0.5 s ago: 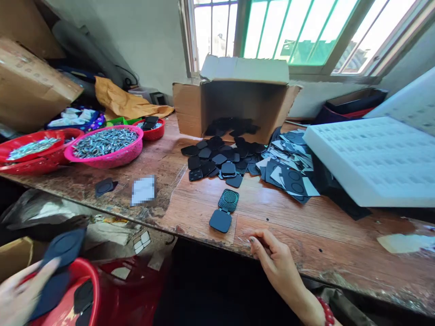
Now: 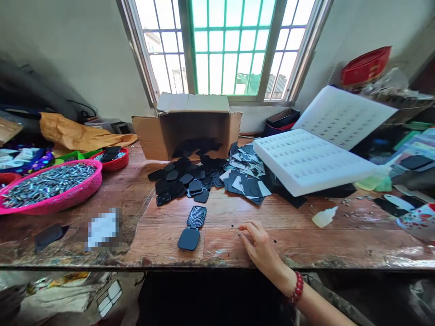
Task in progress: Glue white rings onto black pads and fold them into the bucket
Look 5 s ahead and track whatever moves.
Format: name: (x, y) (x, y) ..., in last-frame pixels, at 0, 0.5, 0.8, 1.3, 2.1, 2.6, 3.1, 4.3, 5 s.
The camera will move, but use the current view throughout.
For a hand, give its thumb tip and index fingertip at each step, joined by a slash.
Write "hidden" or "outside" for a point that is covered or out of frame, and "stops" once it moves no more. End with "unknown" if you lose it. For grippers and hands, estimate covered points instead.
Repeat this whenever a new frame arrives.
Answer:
black hinged pad: hidden hidden hidden hidden (198, 188) (203, 218) (202, 214) (196, 209) (196, 209)
black hinged pad: hidden hidden hidden hidden hidden (206, 195) (206, 198) (226, 234) (224, 236)
black hinged pad: hidden hidden hidden hidden hidden (215, 184) hidden (207, 197) (219, 190)
right hand: (243, 231)/(239, 232) (260, 199)/(256, 200) (247, 197)/(249, 189) (236, 195)/(236, 192) (211, 189)/(212, 187) (220, 228)/(217, 225) (213, 198)/(206, 196) (213, 202)/(204, 195) (215, 205)/(213, 199)

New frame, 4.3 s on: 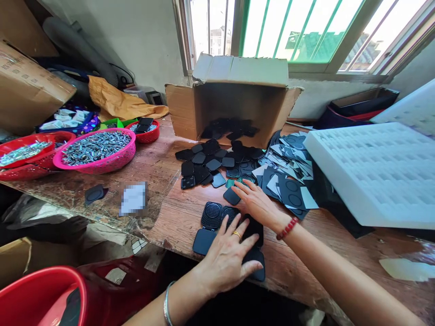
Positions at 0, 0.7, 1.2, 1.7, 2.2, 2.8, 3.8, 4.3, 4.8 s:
black hinged pad: (235, 194) (250, 189) (276, 239) (268, 252) (273, 242) stops
black hinged pad: (188, 176) (188, 176) (188, 176) (188, 176) (188, 175) (246, 209) (294, 258) stops
small white glue bottle: (406, 269) (406, 269) (406, 269) (406, 269) (406, 269) (406, 269) (406, 269) (411, 268) (338, 245)
left hand: (262, 269)/(259, 236) (259, 272)/(257, 239) (255, 272)/(255, 239) (255, 270)/(254, 238) (195, 183)/(186, 172) (237, 217)/(233, 205) (268, 266)/(274, 244) (293, 279)/(296, 252) (299, 283)/(298, 253)
right hand: (241, 201)/(231, 191) (241, 204)/(240, 196) (272, 254)/(266, 237) (267, 267)/(265, 240) (268, 253)/(262, 242) (281, 241)/(279, 221) (300, 253)/(286, 237) (406, 273)/outside (339, 249)/(335, 239)

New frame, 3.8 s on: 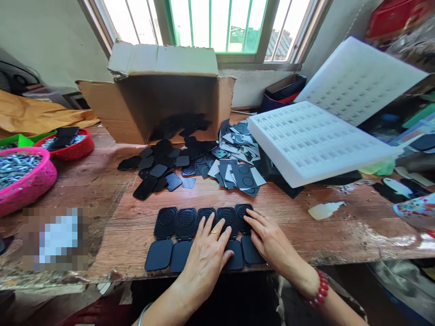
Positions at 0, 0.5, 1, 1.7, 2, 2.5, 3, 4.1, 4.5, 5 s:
small white glue bottle: (324, 210) (323, 209) (277, 210) (265, 198) (263, 197) (261, 196) (266, 197) (253, 195) (269, 202) (258, 202)
left hand: (229, 251)/(231, 229) (249, 254)/(249, 229) (254, 256)/(250, 229) (254, 255)/(250, 229) unknown
right hand: (252, 228)/(241, 218) (320, 215)/(338, 211) (276, 214)/(275, 207) (262, 193)/(264, 199) (259, 193)/(262, 199) (257, 191)/(261, 197) (261, 193)/(266, 201) (247, 193)/(254, 199) (262, 200)/(268, 206) (257, 196)/(261, 204)

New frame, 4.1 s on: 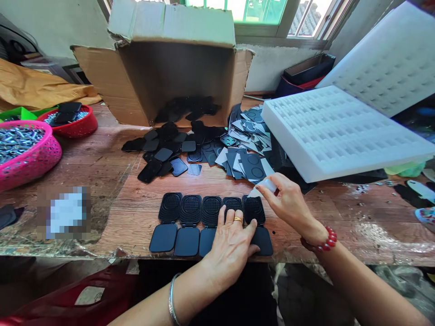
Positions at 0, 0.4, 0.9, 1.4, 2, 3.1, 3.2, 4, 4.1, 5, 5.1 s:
small white glue bottle: (264, 187) (282, 195) (270, 195) (249, 189) (248, 202) (243, 188) (235, 188) (228, 191) (224, 199) (231, 188) (233, 186)
left hand: (257, 247)/(257, 220) (256, 247)/(256, 220) (243, 244)/(242, 218) (237, 251)/(235, 222) (235, 251)/(236, 223) (219, 246)/(216, 220) (216, 247)/(213, 222) (217, 246)/(215, 222) (217, 246)/(215, 223) (219, 244)/(213, 225) (216, 244)/(210, 220)
right hand: (258, 184)/(265, 191) (275, 193)/(281, 200) (271, 188)/(274, 197) (246, 183)/(254, 193) (242, 199)/(248, 206) (242, 180)/(250, 192) (232, 180)/(240, 191) (221, 191)/(229, 197) (217, 196)/(225, 203) (228, 182)/(238, 190) (230, 178)/(240, 190)

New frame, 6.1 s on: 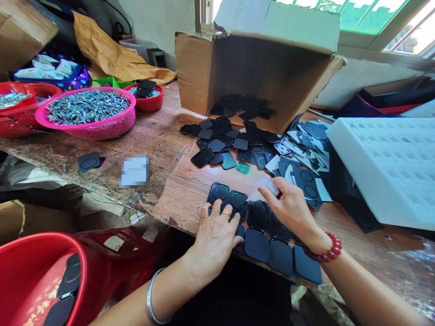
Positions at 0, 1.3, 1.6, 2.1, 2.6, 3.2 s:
small white glue bottle: (266, 190) (269, 186) (250, 175) (243, 175) (223, 181) (250, 175)
left hand: (240, 238)/(239, 216) (235, 233)/(232, 208) (220, 226)/(218, 206) stops
right hand: (261, 186)/(272, 197) (266, 178)/(271, 192) (242, 171)/(248, 181) (235, 173)/(245, 181) (218, 178)/(226, 186) (242, 171)/(249, 180)

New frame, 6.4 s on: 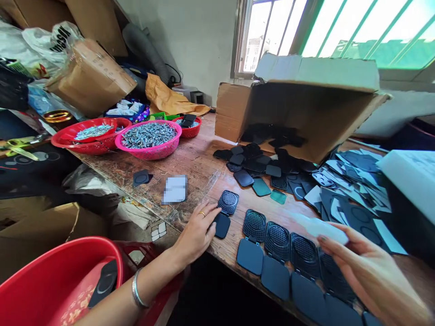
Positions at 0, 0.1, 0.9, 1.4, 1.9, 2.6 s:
small white glue bottle: (321, 229) (292, 212) (253, 191) (254, 191) (249, 199) (246, 186)
left hand: (215, 223)/(222, 209) (221, 227)/(225, 210) (223, 228)/(229, 217) stops
right hand: (308, 229)/(307, 221) (293, 215)/(291, 211) (246, 186)/(252, 193) (247, 187)/(253, 194) (241, 194)/(249, 201) (239, 185)/(245, 190)

